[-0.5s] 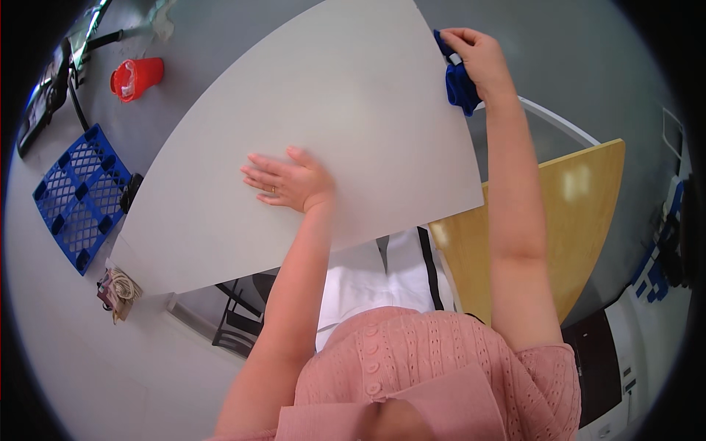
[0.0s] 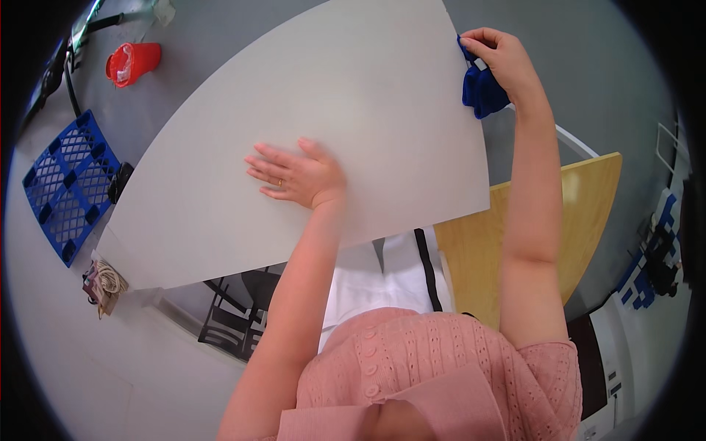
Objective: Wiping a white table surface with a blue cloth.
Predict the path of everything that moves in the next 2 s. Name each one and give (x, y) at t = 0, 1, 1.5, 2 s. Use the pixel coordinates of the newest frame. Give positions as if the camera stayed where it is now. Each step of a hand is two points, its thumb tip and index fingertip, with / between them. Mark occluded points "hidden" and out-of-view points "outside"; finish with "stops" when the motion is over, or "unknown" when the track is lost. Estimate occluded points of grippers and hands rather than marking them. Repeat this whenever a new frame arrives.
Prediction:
blue cloth: (481, 86) (474, 75) (443, 42) (463, 67)
right hand: (464, 38)/(461, 38) (457, 30)/(457, 32) outside (395, 40)/(401, 40)

